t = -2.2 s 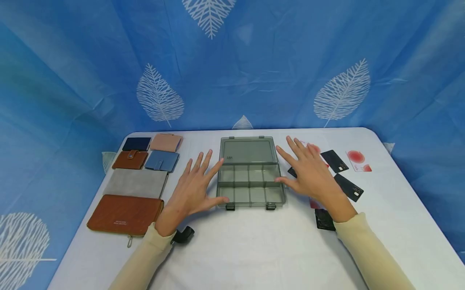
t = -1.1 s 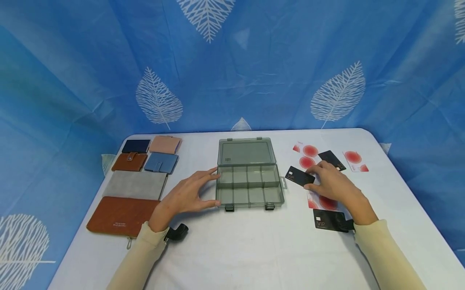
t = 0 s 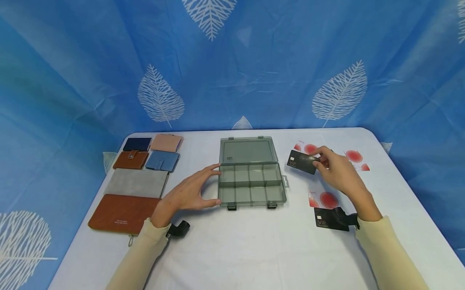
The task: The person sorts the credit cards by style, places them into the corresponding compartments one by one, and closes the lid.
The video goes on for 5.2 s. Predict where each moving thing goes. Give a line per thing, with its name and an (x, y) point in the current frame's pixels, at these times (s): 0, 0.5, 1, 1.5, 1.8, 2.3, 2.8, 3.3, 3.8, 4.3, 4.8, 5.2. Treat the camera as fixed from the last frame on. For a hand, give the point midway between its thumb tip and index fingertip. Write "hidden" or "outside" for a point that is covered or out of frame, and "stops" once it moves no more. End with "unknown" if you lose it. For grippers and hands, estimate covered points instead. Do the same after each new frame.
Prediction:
black credit card: (303, 162) (277, 155) (254, 169) (244, 177) (240, 177) (236, 179) stops
right hand: (315, 160) (288, 152) (264, 165) (252, 174) (250, 175) (244, 179) (246, 180) (268, 165) (294, 163) (311, 162) (319, 165) (322, 167)

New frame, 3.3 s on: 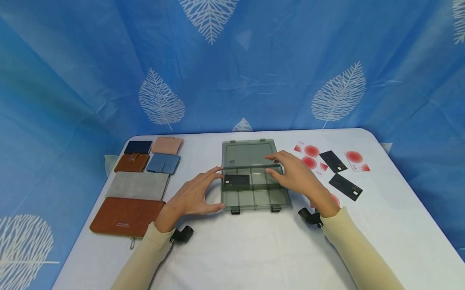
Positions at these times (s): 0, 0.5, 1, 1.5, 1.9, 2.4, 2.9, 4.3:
red and white credit card: (314, 164) (314, 164) (314, 164) (314, 164) (312, 162) (312, 162) (301, 156) (241, 200)
right hand: (268, 166) (294, 164) (311, 162) (319, 166) (322, 168) (321, 165) (312, 153) (251, 197)

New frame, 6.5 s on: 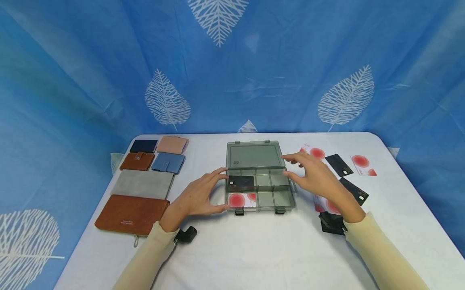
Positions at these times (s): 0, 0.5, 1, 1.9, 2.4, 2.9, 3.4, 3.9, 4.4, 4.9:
red and white credit card: (313, 152) (313, 152) (313, 152) (313, 151) (307, 150) (289, 167) (266, 185) (250, 199) (245, 200) (242, 199)
right hand: (286, 166) (313, 153) (321, 154) (323, 148) (318, 147) (300, 164) (274, 181) (258, 194) (254, 198) (252, 198)

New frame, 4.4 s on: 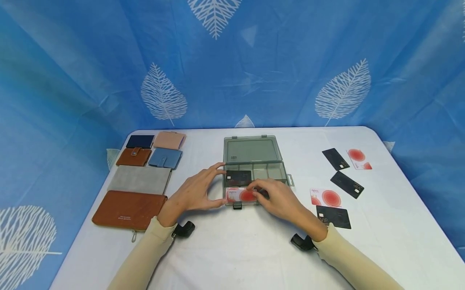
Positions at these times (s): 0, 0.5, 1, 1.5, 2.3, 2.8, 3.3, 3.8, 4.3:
right hand: (251, 193) (249, 192) (252, 197) (256, 194) (319, 167) (351, 157) (366, 162) (370, 163) (372, 154)

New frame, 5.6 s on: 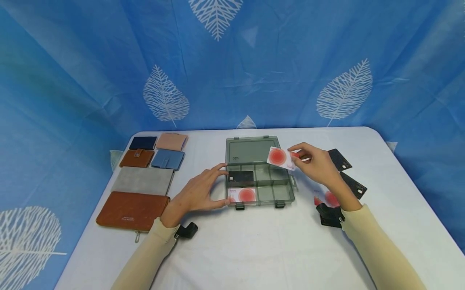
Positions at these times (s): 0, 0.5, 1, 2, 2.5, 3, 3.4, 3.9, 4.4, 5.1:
red and white credit card: (282, 159) (262, 176) (247, 193) (241, 195) stops
right hand: (293, 155) (270, 171) (255, 189) (251, 192) (251, 195) (258, 186) (295, 158) (327, 151) (342, 159) (349, 162)

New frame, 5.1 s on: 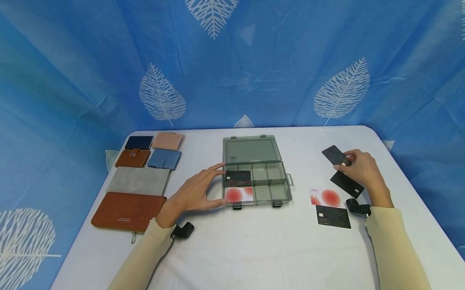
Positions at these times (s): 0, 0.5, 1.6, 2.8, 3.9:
black credit card: (336, 156) (331, 154) (276, 150) (242, 175) (238, 179)
right hand: (346, 161) (342, 151) (285, 146) (251, 172) (248, 175)

